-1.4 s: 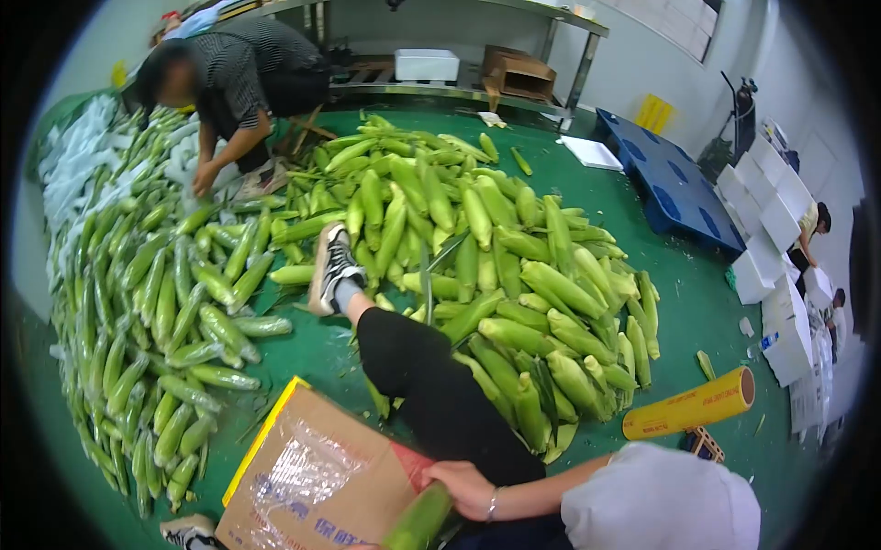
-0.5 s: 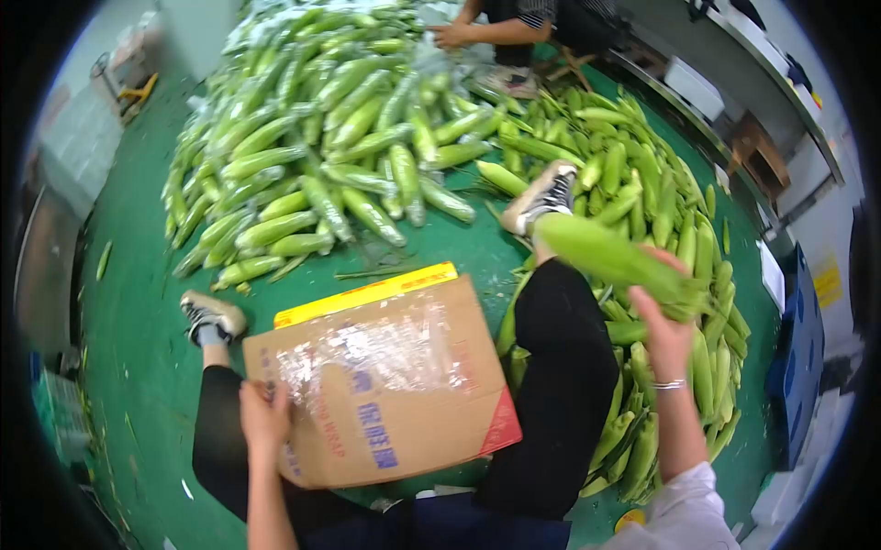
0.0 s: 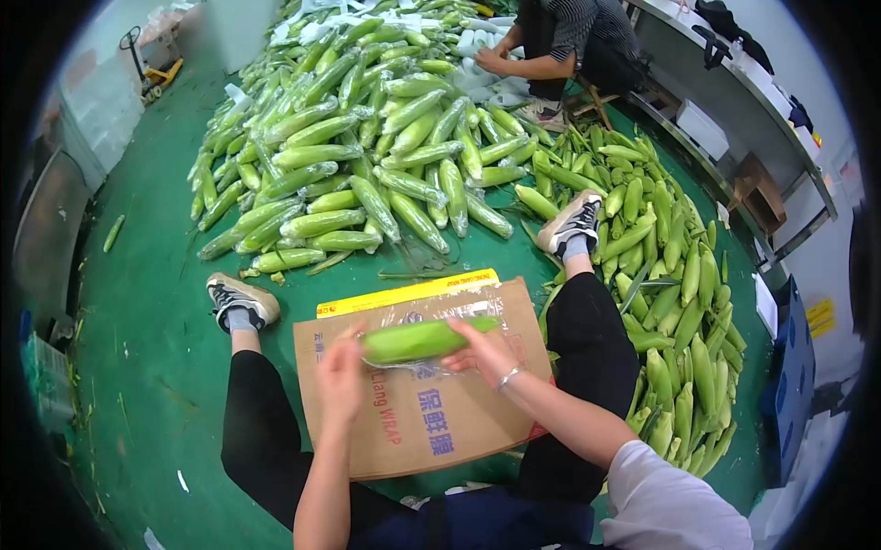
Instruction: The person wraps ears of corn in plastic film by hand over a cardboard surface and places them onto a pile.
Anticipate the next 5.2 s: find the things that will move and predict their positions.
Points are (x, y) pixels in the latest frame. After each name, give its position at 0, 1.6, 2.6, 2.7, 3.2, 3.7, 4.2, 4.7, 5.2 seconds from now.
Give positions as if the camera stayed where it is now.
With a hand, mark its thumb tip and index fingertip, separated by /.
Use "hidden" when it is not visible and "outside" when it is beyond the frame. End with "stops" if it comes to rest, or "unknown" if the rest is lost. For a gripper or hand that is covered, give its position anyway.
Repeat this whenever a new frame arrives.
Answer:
green ear of corn: hidden hidden (634, 253) (551, 260) (427, 326) (420, 380) (432, 446) (409, 386) (441, 325)

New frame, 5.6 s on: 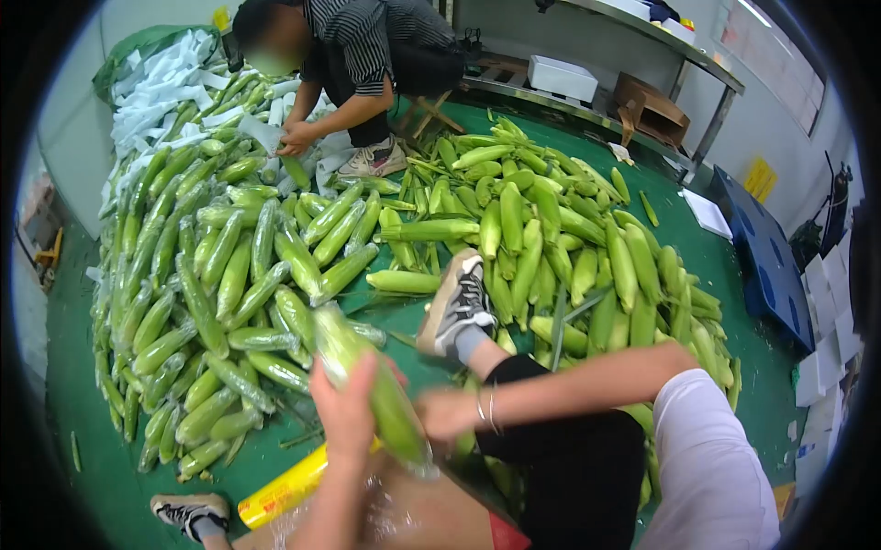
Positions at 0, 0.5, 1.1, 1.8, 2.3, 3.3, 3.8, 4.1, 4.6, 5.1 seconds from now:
flat printed cardboard box: (406, 511) (406, 511) (406, 511) (406, 511) (406, 511) (406, 511) (406, 511) (406, 511) (406, 511) (385, 521)
green ear of corn: (372, 389) (285, 207) (287, 263) stops
green ear of corn: (403, 282) (409, 280) (547, 286) outside (282, 524) outside outside (400, 525) (349, 361) hidden
green ear of corn: (396, 236) (394, 238) (544, 151) (567, 265) stops
left hand: (359, 352)/(351, 341) (394, 288)/(391, 265) (550, 319)/(519, 313) outside outside outside outside unknown
right hand: (408, 414)/(407, 414) (391, 252)/(404, 231) (536, 173)/(553, 178) outside (313, 547)/(275, 524) outside/(365, 542) outside unknown

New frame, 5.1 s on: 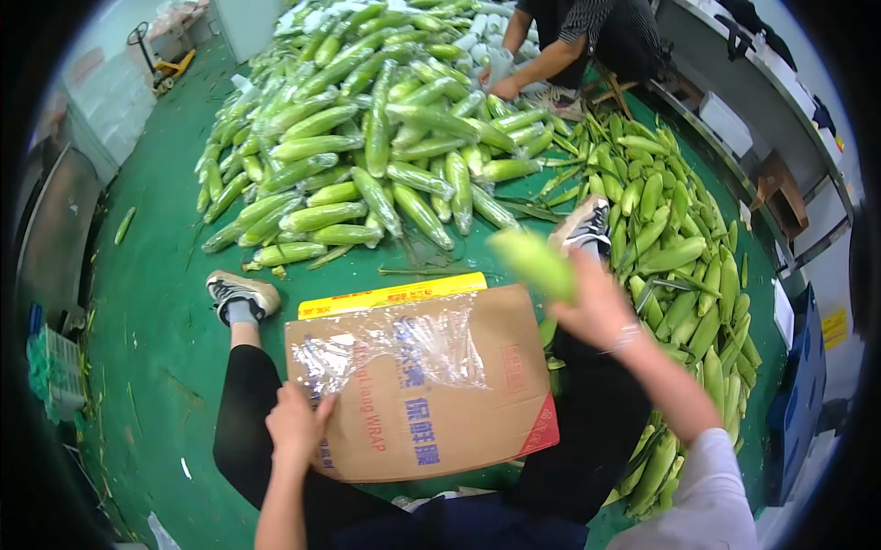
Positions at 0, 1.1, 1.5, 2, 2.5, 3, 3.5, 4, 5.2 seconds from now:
green ear of corn: hidden (456, 268) (456, 268) (456, 268) (492, 261) (517, 256) (546, 174) stops
green ear of corn: (537, 264) (405, 422) (434, 423) (441, 471) (495, 203) (442, 114) (436, 121) hidden hidden
green ear of corn: hidden hidden hidden (644, 185) (644, 185) (644, 185) (653, 183) (513, 215) (434, 451)
left hand: (320, 392)/(298, 395) (401, 442)/(378, 402) (429, 447)/(402, 420) (424, 504)/(406, 478) (513, 176)/(502, 176) (446, 122)/(441, 108) (349, 278)/(347, 273) (311, 391)/(291, 381) (416, 465)/(399, 425)
right hand: (560, 300)/(567, 257) (420, 415)/(431, 380) (373, 402)/(361, 365) (487, 419)/(477, 421) (490, 232)/(491, 235) (554, 259)/(556, 246) (641, 194)/(658, 194) (551, 278)/(555, 232) (455, 427)/(458, 407)

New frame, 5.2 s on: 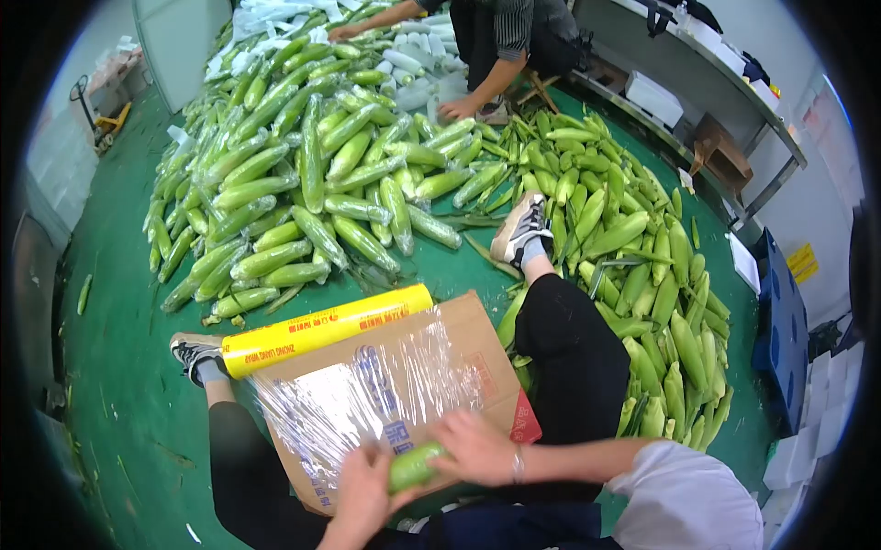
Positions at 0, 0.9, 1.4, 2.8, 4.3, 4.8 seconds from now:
green ear of corn: (417, 465) (487, 476) (475, 166) hidden hidden hidden
green ear of corn: hidden hidden (563, 218) (378, 383) hidden (482, 193)
left hand: (407, 483)/(381, 449) (459, 507)/(429, 487) (388, 145)/(395, 150) (362, 409)/(337, 379) unknown
right hand: (434, 439)/(433, 420) (499, 419)/(492, 423) (550, 236)/(559, 239) (422, 402)/(423, 375) unknown

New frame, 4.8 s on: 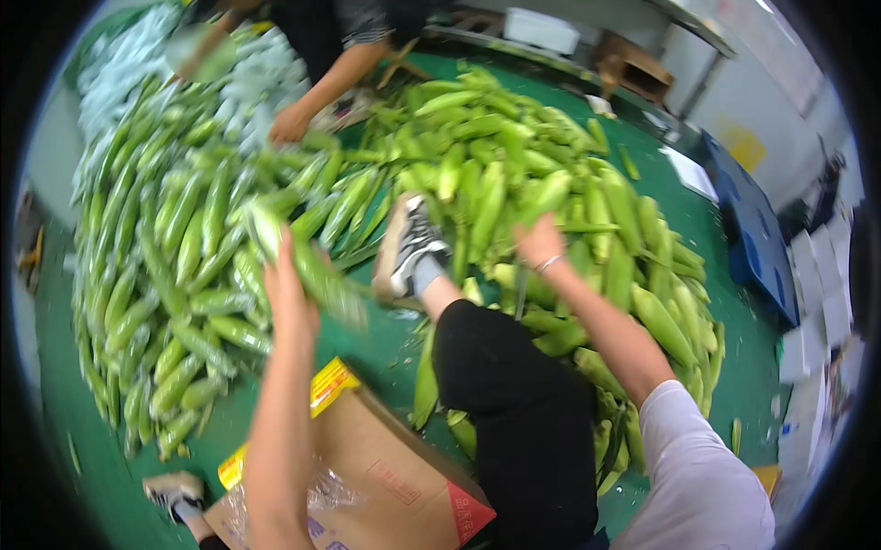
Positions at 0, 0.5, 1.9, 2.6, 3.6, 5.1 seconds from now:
flat printed cardboard box: (365, 481) (353, 499) (327, 517) (327, 517) (327, 517) (339, 510)
green ear of corn: (541, 201) (467, 246) outside outside outside hidden
left hand: (283, 234)/(292, 233) (220, 528)/(211, 534) outside outside outside outside
right hand: (511, 233)/(542, 230) (457, 294)/(451, 262) outside/(354, 538) outside/(301, 543) outside (381, 322)/(391, 305)

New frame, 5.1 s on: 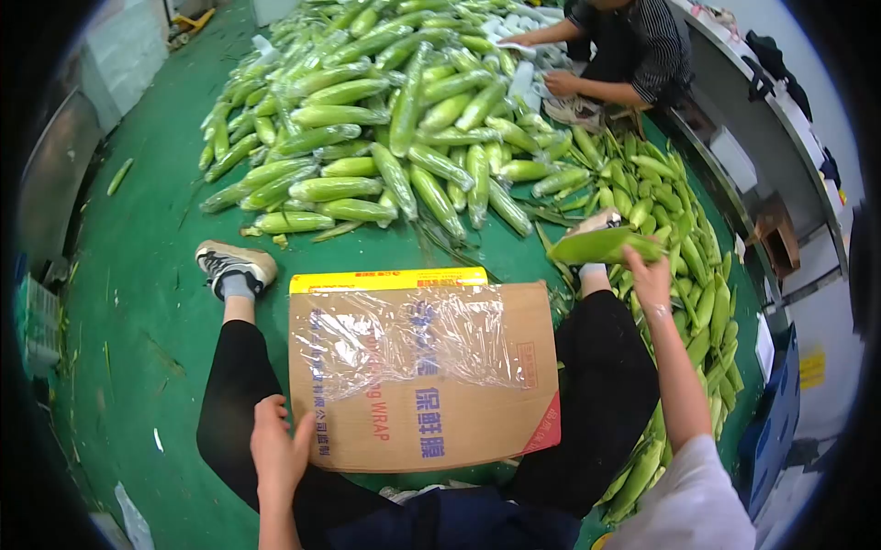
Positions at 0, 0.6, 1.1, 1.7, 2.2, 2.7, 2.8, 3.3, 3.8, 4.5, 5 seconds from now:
green ear of corn: (606, 247) (414, 368) (458, 406) (455, 389) (477, 490) (616, 334) (587, 243) hidden hidden hidden hidden
green ear of corn: hidden hidden hidden hidden (660, 364) (660, 364) (651, 360) (671, 336) (417, 359) (462, 429) (428, 417)
left hand: (306, 416)/(283, 401) (339, 381)/(336, 370) (415, 445)/(411, 408) (433, 411)/(410, 370) (457, 524)/(445, 512) (621, 292)/(611, 287) (576, 197)/(575, 209) (310, 363)/(294, 357) (338, 362)/(344, 366) (427, 464)/(417, 429) (421, 437)/(399, 392)
right hand: (623, 251)/(627, 248) (451, 350)/(448, 357) (540, 345)/(538, 344) (391, 375)/(379, 356) (483, 434)/(464, 419) (628, 384)/(626, 372) (655, 361)/(661, 344) (688, 363)/(699, 339) (460, 372)/(445, 331) (531, 421)/(536, 382) (465, 404)/(479, 372)

